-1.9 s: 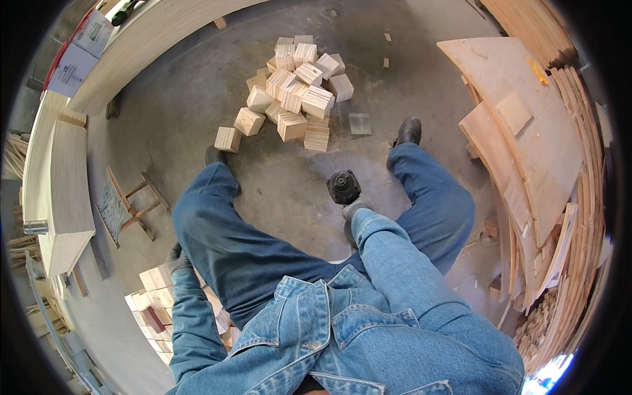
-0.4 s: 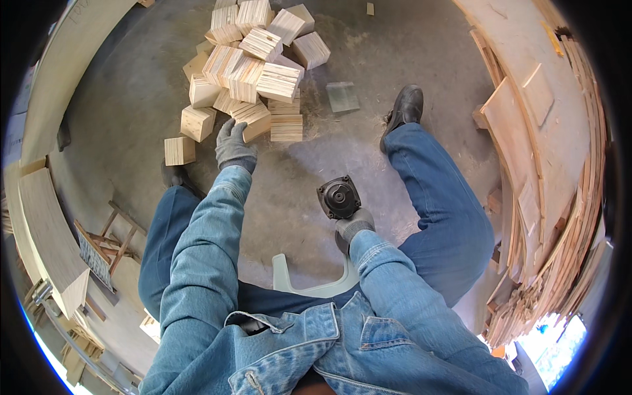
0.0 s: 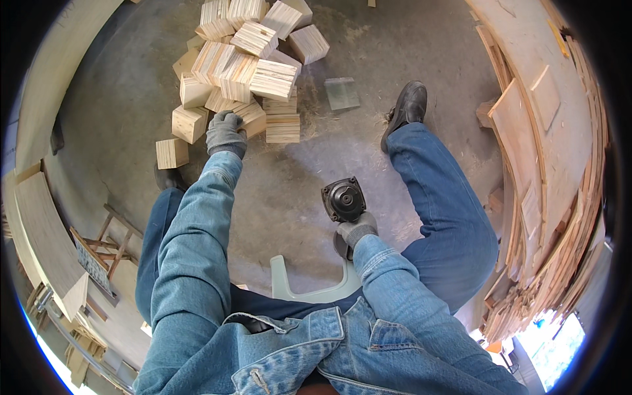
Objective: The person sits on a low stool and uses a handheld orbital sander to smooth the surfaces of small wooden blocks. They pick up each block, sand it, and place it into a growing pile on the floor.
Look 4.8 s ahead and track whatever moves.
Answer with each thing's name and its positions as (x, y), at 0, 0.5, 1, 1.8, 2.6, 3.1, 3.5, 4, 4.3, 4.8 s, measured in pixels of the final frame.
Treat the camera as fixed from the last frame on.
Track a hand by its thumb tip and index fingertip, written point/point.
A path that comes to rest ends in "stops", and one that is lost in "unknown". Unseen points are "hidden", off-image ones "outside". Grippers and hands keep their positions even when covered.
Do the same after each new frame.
black and yellow power tool: (344, 202) (344, 201) (345, 199) (345, 201) (345, 200) (341, 197) (333, 194) (338, 179) (337, 176) (340, 182)
plywood block with orange-tinted face: (251, 119) (248, 123) (248, 138) stops
left hand: (241, 130)/(238, 121) (240, 131)/(236, 128) (251, 158)/(238, 145) (251, 156)/(255, 156) (271, 167)/(269, 167) (314, 146)/(307, 140) (278, 147)/(272, 127) (99, 195)/(105, 202) (81, 263)/(94, 263) (95, 224)/(98, 226)
right hand: (340, 223)/(342, 214) (341, 226)/(344, 215) (341, 224)/(343, 213) (340, 226)/(344, 216) (342, 227)/(345, 216) (341, 224)/(343, 214) (336, 218)/(341, 213) (337, 207)/(341, 200) (337, 203)/(341, 200) (340, 209)/(343, 201)

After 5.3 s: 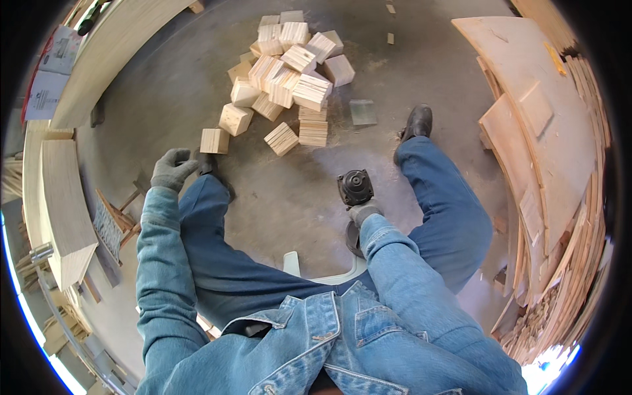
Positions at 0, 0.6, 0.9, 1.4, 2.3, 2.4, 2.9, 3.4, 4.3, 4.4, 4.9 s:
black and yellow power tool: (355, 190) (360, 196) (366, 201) (368, 203) (360, 197) (364, 200) (365, 199) (361, 191) (358, 181) (353, 179) (346, 172)
pale plywood block: (214, 140) (214, 140) (214, 140) (216, 141) (302, 178) (315, 172) (324, 172) (323, 165) stops
left hand: (195, 163)/(188, 152) (210, 157)/(188, 137) (218, 153)/(198, 132) (221, 151)/(201, 134) (298, 187)/(291, 184) (309, 183)/(304, 177) (313, 174)/(312, 172) (283, 164)/(283, 161) (216, 154)/(208, 136) (213, 155)/(204, 136) (211, 165)/(200, 142)
right hand: (354, 211)/(359, 208) (357, 217)/(358, 212) (360, 224)/(361, 220) (360, 223)/(363, 218) (356, 219)/(359, 212) (359, 220)/(362, 215) (359, 221)/(360, 216) (356, 218)/(357, 218) (350, 208)/(355, 203) (346, 206)/(350, 199) (341, 199)/(343, 192)

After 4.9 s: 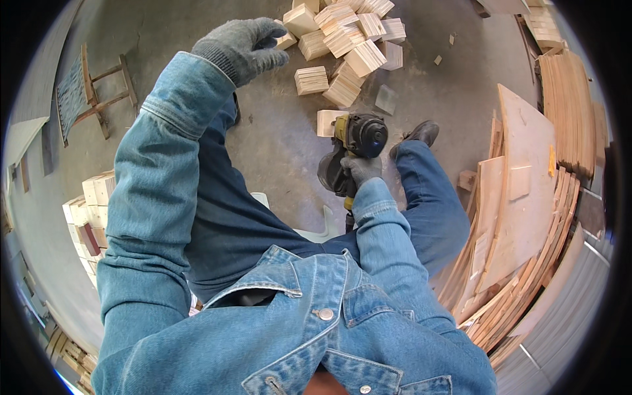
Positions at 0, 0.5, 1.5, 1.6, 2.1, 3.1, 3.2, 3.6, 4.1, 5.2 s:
black and yellow power tool: (359, 140) (380, 151) (363, 168) (363, 170) (370, 173) (368, 175) (367, 178) (368, 177) (367, 172) (373, 152)
left hand: (281, 57)/(276, 31) (287, 60)/(283, 37) (302, 132)/(307, 110) (312, 139)/(318, 111) (315, 140)/(315, 106) (326, 126)/(318, 119) (323, 117)/(316, 130) (310, 109)/(307, 132) (303, 108)/(296, 123) (272, 55)/(263, 33)
right hand: (343, 160)/(346, 156) (360, 166)/(364, 165) (350, 186)/(349, 187) (349, 188)/(349, 189) (355, 190)/(355, 189) (354, 192)/(354, 192) (353, 194)/(354, 193) (353, 193)/(355, 193) (352, 190)/(352, 191) (354, 175)/(357, 171)

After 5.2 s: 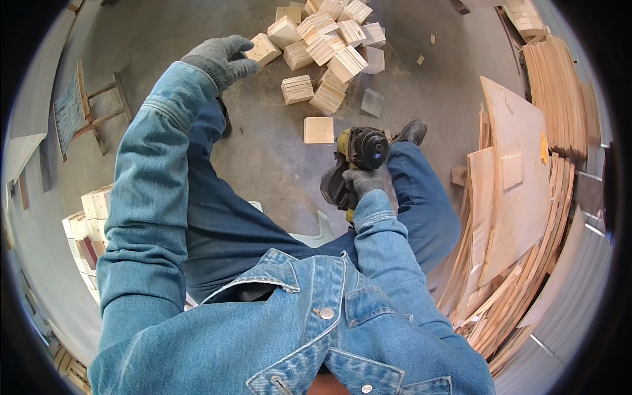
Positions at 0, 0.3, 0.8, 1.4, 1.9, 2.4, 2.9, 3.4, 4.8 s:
black and yellow power tool: (360, 153) (349, 143) (342, 138) (368, 165) (363, 169) (361, 167) (361, 172) (368, 175) (369, 167)
pale plywood block: (319, 130) (319, 130) (319, 130) (319, 130) (319, 130) (319, 130) (319, 130) (316, 132) (115, 141)
left hand: (254, 65)/(245, 46) (257, 67)/(247, 46) (263, 67)/(256, 45) (280, 70)/(274, 49) (284, 96)/(282, 76) (279, 109)/(280, 88) (303, 145)/(318, 111) (300, 141)/(315, 117) (118, 159)/(94, 148)
right hand: (343, 177)/(345, 173) (335, 166)/(338, 162) (332, 159)/(338, 152) (352, 183)/(355, 183) (348, 187)/(349, 187) (347, 185)/(347, 186) (345, 188)/(346, 189) (353, 189)/(354, 190) (356, 179)/(357, 178)

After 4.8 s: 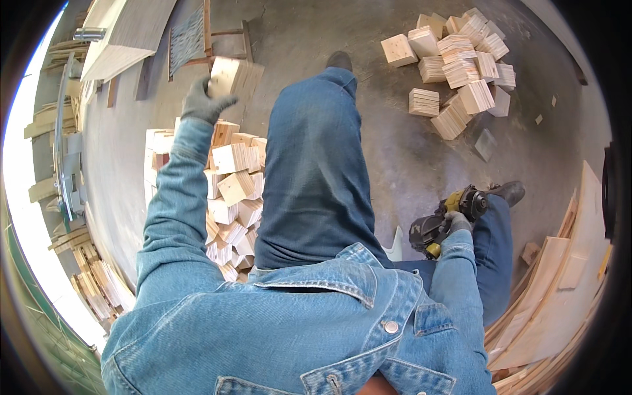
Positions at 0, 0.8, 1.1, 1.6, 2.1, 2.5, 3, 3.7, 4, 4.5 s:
black and yellow power tool: (462, 207) (460, 203) (461, 203) (461, 201) (460, 199) (459, 199) (459, 204) (454, 209) (449, 205) (450, 205)
plywood block with orange-tinted face: (424, 103) (424, 103) (424, 103) (424, 103) (424, 103) (424, 103) (424, 103) (419, 105) (410, 116) (426, 161)
pale plywood block: (235, 80) (233, 190) (255, 208) (272, 213) hidden hidden hidden hidden hidden hidden
left hand: (234, 98)/(211, 78) (233, 208)/(213, 185) (255, 231)/(239, 202) (266, 225)/(261, 208) (263, 181)/(256, 171) (270, 47)/(268, 36) (416, 103)/(425, 64) (402, 113)/(407, 87) (393, 128)/(397, 97) (414, 163)/(410, 157)
right hand: (446, 213)/(448, 214) (447, 211)/(448, 212) (447, 211)/(447, 213) (444, 211)/(445, 213) (440, 208)/(441, 211) (439, 212)/(439, 214) (439, 215)/(440, 216) (435, 217)/(436, 216) (431, 217)/(432, 218) (431, 218)/(432, 220)

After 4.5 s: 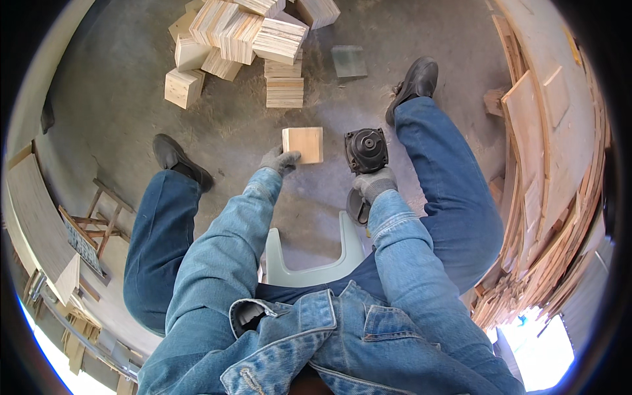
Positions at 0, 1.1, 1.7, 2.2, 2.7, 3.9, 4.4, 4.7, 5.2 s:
black and yellow power tool: (366, 153) (372, 145) (341, 154) (337, 137) (372, 157) stops
left hand: (296, 155)/(291, 147) (154, 123)/(159, 106) (134, 190)/(116, 163) (142, 202)/(123, 168) (156, 191)/(135, 158) (286, 174)/(279, 127) (298, 163)/(296, 125) (305, 160)/(292, 127) (286, 136)/(291, 152)
right hand: (359, 184)/(361, 184) (360, 178)/(362, 178) (336, 190)/(339, 182) (332, 172)/(336, 164) (356, 186)/(360, 180) stops

